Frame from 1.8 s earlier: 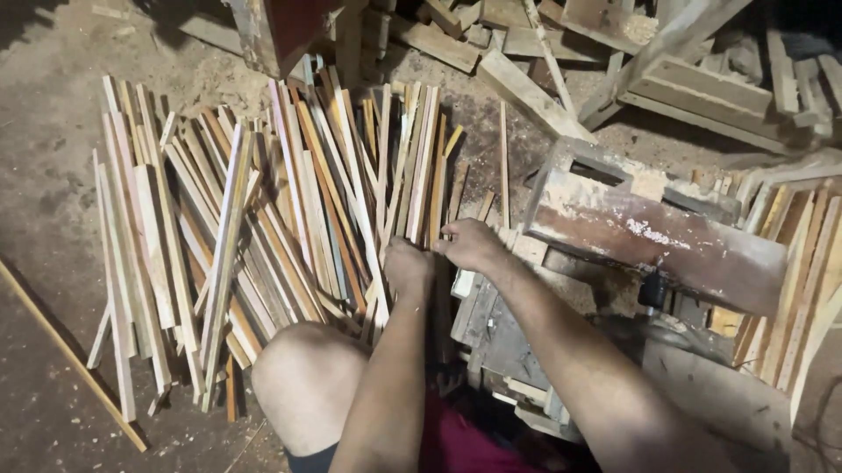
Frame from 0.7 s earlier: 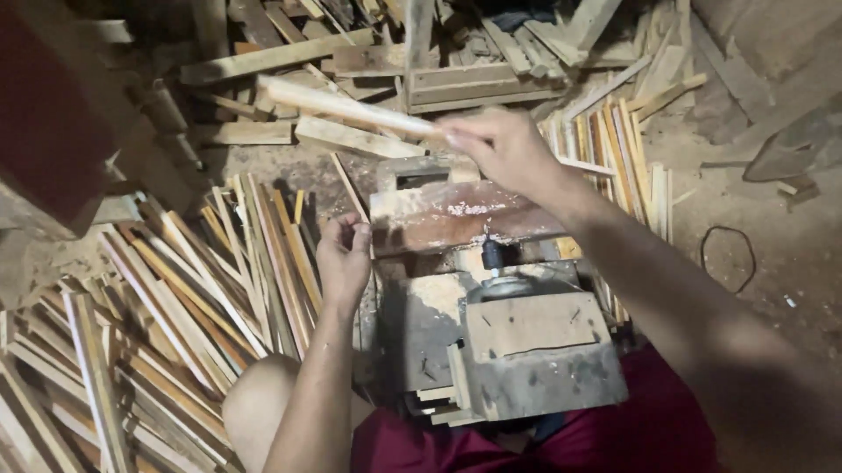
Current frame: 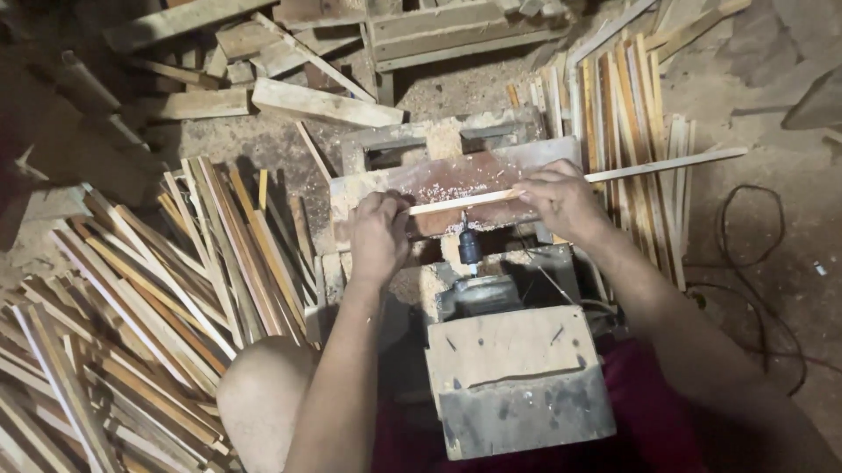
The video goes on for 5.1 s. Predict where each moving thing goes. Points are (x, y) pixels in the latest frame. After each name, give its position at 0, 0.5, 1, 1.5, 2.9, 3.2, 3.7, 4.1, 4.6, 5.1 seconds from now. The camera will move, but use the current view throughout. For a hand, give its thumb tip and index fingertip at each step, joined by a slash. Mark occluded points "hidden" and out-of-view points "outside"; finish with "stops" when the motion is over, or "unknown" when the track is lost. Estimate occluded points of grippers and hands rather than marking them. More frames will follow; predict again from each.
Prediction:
long thin wooden stick: (566, 183) (609, 173) (611, 176) (620, 180) (623, 183) (622, 185) (615, 177) (608, 183) stops
left hand: (402, 215)/(405, 206) (438, 210)/(435, 201) (434, 210)/(431, 191) (446, 214)/(446, 204) (450, 220)/(449, 216) (452, 225)/(452, 223) (439, 210)/(442, 199) (441, 213)/(440, 202) (436, 219)/(438, 212) (440, 221)/(440, 217)
right hand: (526, 194)/(515, 192) (484, 208)/(494, 189) (491, 197)/(498, 186) (488, 210)/(503, 194) (489, 217)/(503, 203) (491, 220)/(504, 208) (484, 205)/(497, 191) (496, 211)/(509, 197) (495, 212)/(508, 200) (495, 215)/(507, 204)

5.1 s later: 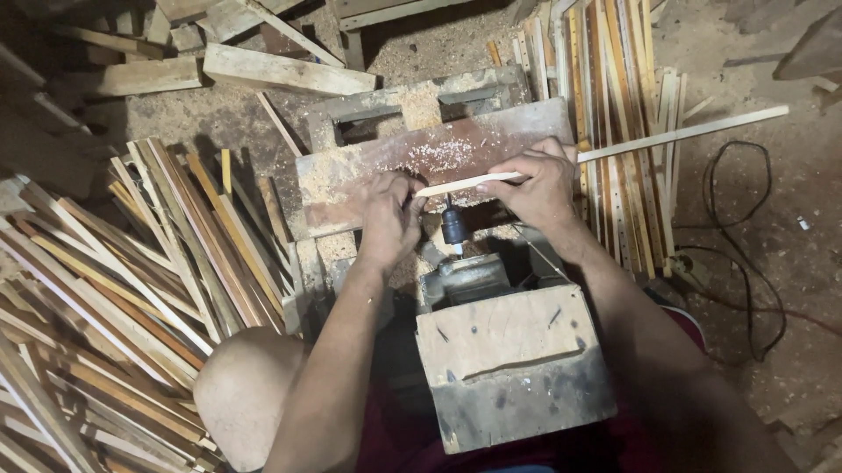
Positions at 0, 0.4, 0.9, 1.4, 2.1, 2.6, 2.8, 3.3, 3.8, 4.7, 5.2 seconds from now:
long thin wooden stick: (599, 152) (602, 159) (589, 144) (588, 152) (591, 165) (572, 149) (571, 152) (567, 159) (570, 155) (551, 160) (553, 168)
left hand: (419, 197)/(419, 193) (419, 203)/(425, 192) (405, 193)/(408, 183) (399, 200)/(411, 187) (403, 216)/(413, 203) (401, 191)/(407, 177) (395, 201)/(405, 184) (399, 205)/(408, 190) (398, 198)/(404, 185) (407, 198)/(412, 188) (413, 200)/(414, 193)

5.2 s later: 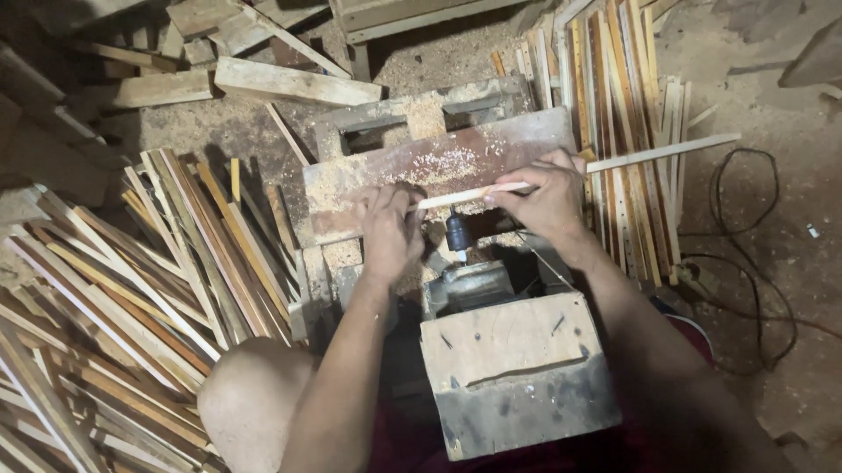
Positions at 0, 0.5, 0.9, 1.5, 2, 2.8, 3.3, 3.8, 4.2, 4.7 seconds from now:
long thin wooden stick: (555, 176) (533, 168) (533, 172) (536, 182) (517, 172) (514, 175) (514, 178) (518, 186) (499, 174) (497, 176)
left hand: (417, 208)/(418, 200) (412, 200)/(411, 191) (409, 204)/(408, 196) (412, 218)/(413, 209) (410, 201)/(409, 189) (408, 200)/(408, 198) (409, 205)/(409, 202) (411, 215)/(408, 210) (398, 205)/(396, 195) (410, 202)/(406, 194)
right hand: (485, 201)/(498, 185) (490, 190)/(502, 173) (488, 192)/(502, 176) (491, 201)/(503, 185) (492, 191)/(507, 171) (489, 189)/(504, 173) (489, 193)/(505, 177) (491, 200)/(507, 184) (496, 184)/(511, 162) (493, 188)/(509, 171)

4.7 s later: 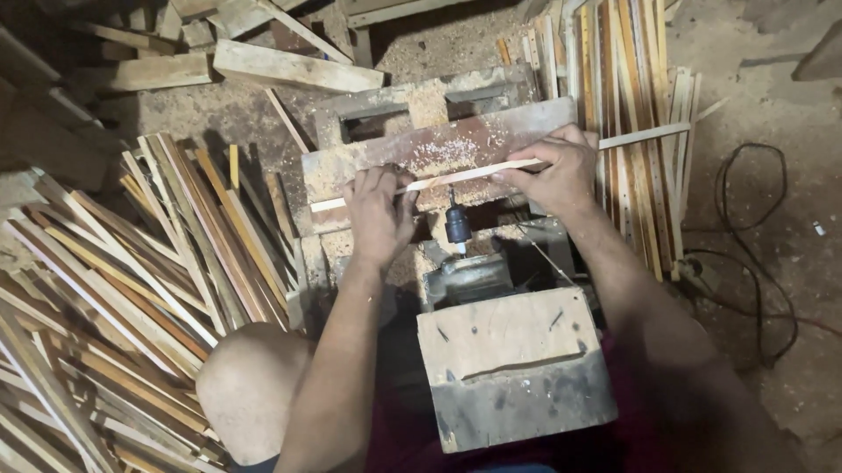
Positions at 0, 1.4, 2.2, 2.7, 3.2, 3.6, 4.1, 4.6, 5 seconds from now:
long thin wooden stick: (500, 167) (480, 168) (479, 175) (483, 185) (465, 169) (461, 179) (460, 182) (444, 181) (443, 186)

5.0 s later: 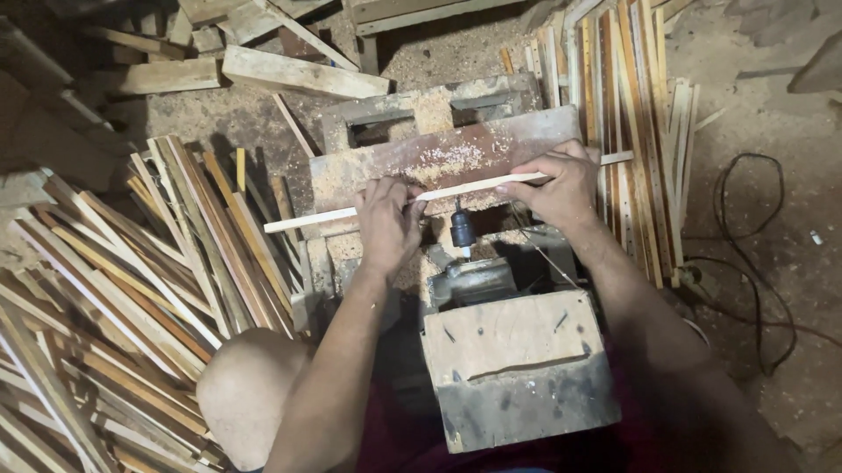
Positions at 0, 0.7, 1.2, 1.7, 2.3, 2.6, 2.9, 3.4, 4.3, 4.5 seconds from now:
long thin wooden stick: (449, 192) (429, 188) (431, 192) (428, 187) (414, 192) (416, 194) (416, 204) (396, 192) (396, 203) (387, 194)
left hand: (422, 201)/(417, 197) (416, 193)/(416, 184) (424, 198)/(420, 194) (418, 195)/(415, 191) (424, 194)/(421, 186) (426, 196)/(422, 190) (423, 206)/(422, 200) (416, 196)/(415, 186) (418, 199)/(416, 193) (404, 195)/(404, 183)

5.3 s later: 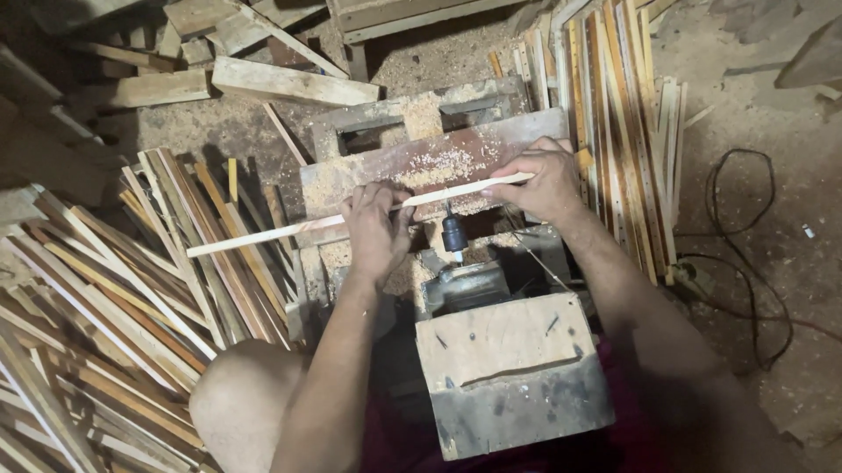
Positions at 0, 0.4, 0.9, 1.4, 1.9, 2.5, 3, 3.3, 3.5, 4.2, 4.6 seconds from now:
long thin wooden stick: (372, 210) (369, 202) (357, 204) (357, 208) (354, 223) (337, 208) (335, 214) (336, 224) (324, 209) (317, 218) (315, 220)
left hand: (406, 210)/(404, 204) (404, 199)/(399, 194) (388, 203)/(387, 192) (409, 200)/(405, 193) (408, 210)/(407, 201) (417, 199)/(413, 185) (415, 202)/(411, 194) (416, 207)/(413, 200) (405, 199)/(402, 191) (414, 200)/(410, 190) (414, 203)/(411, 195)

